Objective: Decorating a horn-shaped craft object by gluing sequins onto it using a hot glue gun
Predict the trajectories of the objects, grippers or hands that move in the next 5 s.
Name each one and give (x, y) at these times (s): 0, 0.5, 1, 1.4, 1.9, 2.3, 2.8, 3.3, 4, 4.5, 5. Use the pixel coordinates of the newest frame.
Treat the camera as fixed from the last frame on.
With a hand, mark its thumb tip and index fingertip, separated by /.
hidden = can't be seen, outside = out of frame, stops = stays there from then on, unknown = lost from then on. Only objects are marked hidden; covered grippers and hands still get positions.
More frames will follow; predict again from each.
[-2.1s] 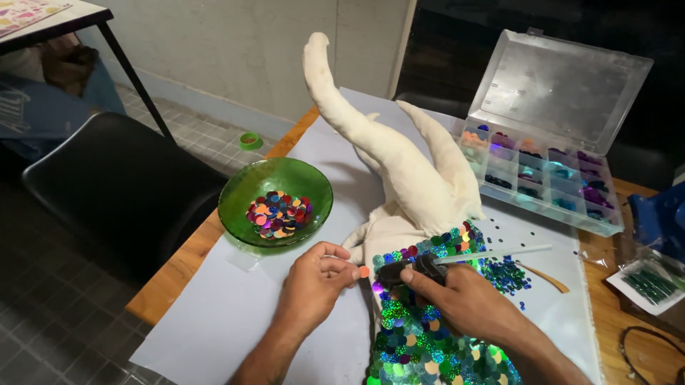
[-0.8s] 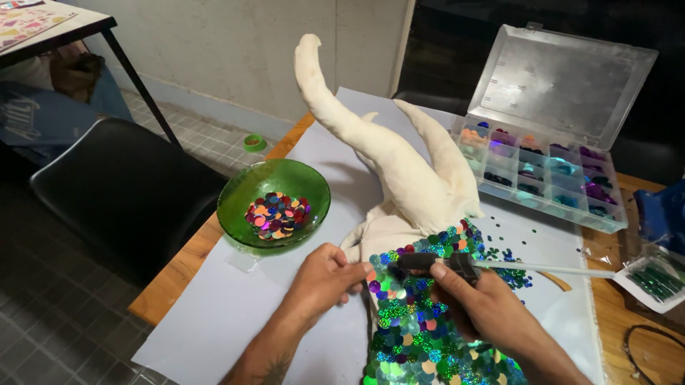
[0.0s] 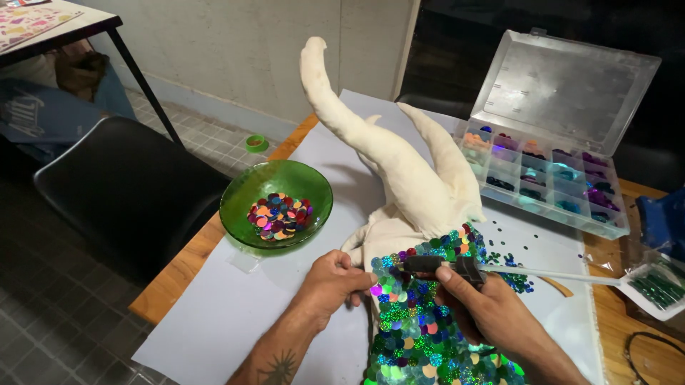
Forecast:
black hot glue gun: (445, 267) (469, 261) (462, 265) (436, 290) (418, 292) (415, 292) (416, 292) (431, 290) (436, 287) stops
dark glittery sequin: hidden hidden hidden (309, 209) (364, 292) (370, 293) (370, 293) (369, 293) (369, 299) (377, 295) (375, 297)
left hand: (374, 279)/(347, 268) (311, 235)/(309, 238) (275, 204)/(280, 199) (305, 211)/(306, 203) (366, 293)/(364, 295) (368, 293)/(366, 294) (368, 295)/(367, 295) (366, 296)/(370, 295) (366, 298)/(364, 298) (372, 295)/(370, 296) (375, 299)/(366, 294)
right hand: (439, 267)/(446, 313) (469, 263)/(454, 301) (462, 267)/(452, 307) (434, 296)/(444, 334) (412, 295)/(436, 328) (408, 295)/(435, 329) (409, 295)/(439, 328) (424, 288)/(440, 338) (428, 287)/(439, 333) (432, 287)/(439, 334) (432, 287)/(443, 326)

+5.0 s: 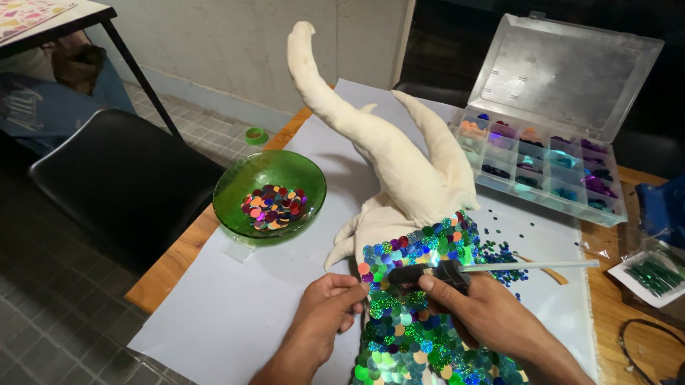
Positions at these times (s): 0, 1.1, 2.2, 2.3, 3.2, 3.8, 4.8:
black hot glue gun: (429, 276) (440, 271) (440, 272) (441, 272) (429, 272) (418, 277) (480, 257)
left hand: (367, 289)/(359, 284) (360, 286)/(357, 279) (375, 317)/(372, 312) (378, 316)/(373, 317) (347, 308)/(350, 298) (362, 285)/(353, 286) (269, 207)/(274, 196)
right hand: (422, 277)/(434, 315) (435, 274)/(448, 310) (433, 274)/(447, 311) (435, 274)/(448, 314) (412, 284)/(418, 312) (402, 288)/(385, 297) (457, 264)/(448, 284)

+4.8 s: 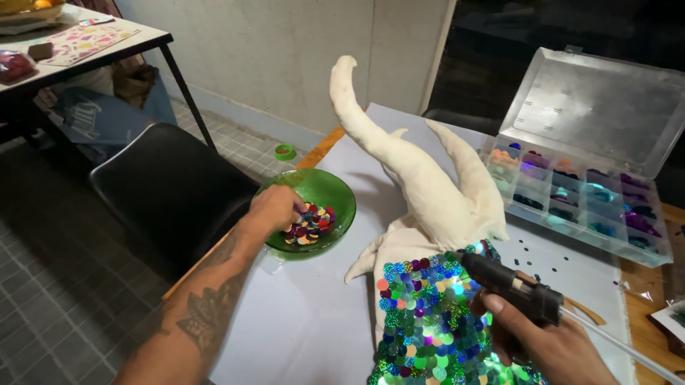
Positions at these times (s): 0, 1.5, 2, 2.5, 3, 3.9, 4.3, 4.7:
black hot glue gun: (512, 288) (420, 304) (417, 302) (442, 303) (458, 298) (479, 294) (487, 293) (493, 294)
dark blue sequin: hidden (359, 310) (375, 317) (385, 313) stops
left hand: (298, 222)/(304, 212) (364, 313)/(359, 319) (372, 314)/(376, 315) (383, 314)/(384, 315) (385, 314)/(371, 306) (390, 316)/(373, 301) (387, 315)/(370, 299) (311, 217)/(311, 215)
right hand: (487, 292)/(476, 313) (401, 307)/(449, 346) (399, 304)/(439, 339) (431, 304)/(443, 354) (453, 300)/(477, 356) (475, 297)/(461, 325) (480, 295)/(480, 333) (487, 295)/(483, 335)

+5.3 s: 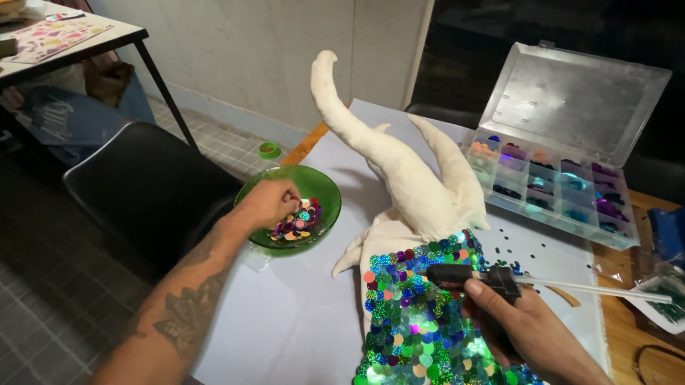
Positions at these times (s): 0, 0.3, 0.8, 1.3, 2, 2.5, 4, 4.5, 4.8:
black hot glue gun: (473, 279) (473, 280) (474, 281) (472, 282) (426, 310) (411, 306) (419, 300) stops
holographic green sequin: hidden hidden hidden (295, 209) (345, 296) (364, 319) (360, 316) (364, 312) (369, 314)
left hand: (296, 204)/(296, 204) (294, 211)/(288, 186) (304, 217)/(312, 209) (292, 205)/(296, 206) (341, 300)/(345, 296) (366, 315)/(368, 317) (354, 319)/(362, 310) (362, 315)/(364, 317) (368, 313)/(367, 316)
right hand: (467, 281)/(467, 319) (466, 282)/(467, 323) (467, 283)/(451, 312) (466, 285)/(468, 322) (418, 317)/(441, 346) (398, 311)/(448, 337) (408, 304)/(446, 345) (411, 303)/(441, 345) (411, 303)/(439, 345)

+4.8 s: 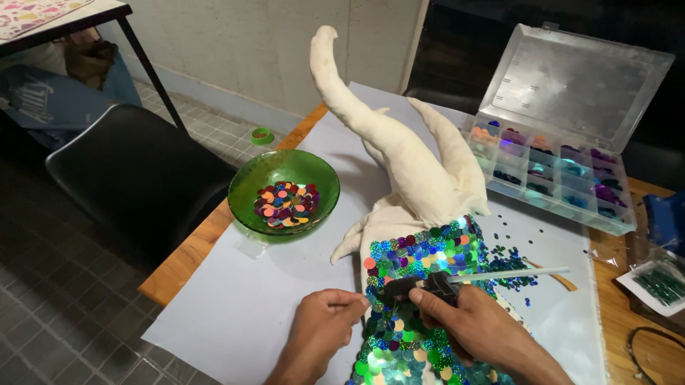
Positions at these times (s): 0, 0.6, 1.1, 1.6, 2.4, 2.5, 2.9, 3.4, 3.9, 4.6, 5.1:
black hot glue gun: (421, 288) (423, 288) (427, 287) (429, 287) (443, 286) (441, 288) (443, 288) (449, 287) (438, 292) (439, 291) (451, 289)
left hand: (366, 300)/(365, 303) (369, 300)/(354, 306) (375, 304)/(366, 303) (372, 300)/(370, 304) (369, 308)/(353, 301) (368, 310)/(346, 303) (372, 315)/(351, 302) (378, 315)/(368, 308) (356, 315)/(359, 308) (364, 306)/(354, 283) (282, 187)/(288, 183)
right hand: (411, 290)/(439, 331) (413, 289)/(439, 333) (420, 289)/(437, 329) (421, 291)/(439, 328) (436, 290)/(451, 330) (434, 290)/(443, 333) (438, 291)/(439, 329) (442, 293)/(448, 322) (431, 300)/(452, 331) (432, 298)/(439, 328) (440, 291)/(450, 316)

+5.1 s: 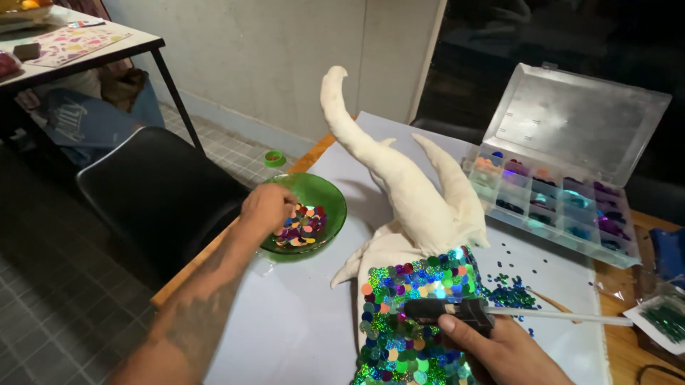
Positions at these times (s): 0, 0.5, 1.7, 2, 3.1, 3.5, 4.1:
black hot glue gun: (449, 312) (451, 314) (444, 319) (441, 320) (407, 334) (392, 325) (384, 321)
bright green sequin: hidden hidden (284, 212) (281, 208) (332, 341) (346, 342) (355, 340)
left hand: (290, 208)/(297, 204) (272, 205)/(288, 211) (286, 216)/(284, 214) (285, 210)/(282, 211) (328, 344)/(331, 344) (339, 343)/(345, 346) (349, 343)/(354, 339)
right hand: (439, 314)/(449, 341) (439, 314)/(458, 348) (434, 323)/(460, 357) (430, 324)/(460, 357) (396, 336)/(428, 368) (377, 330)/(420, 361) (370, 327)/(405, 355)

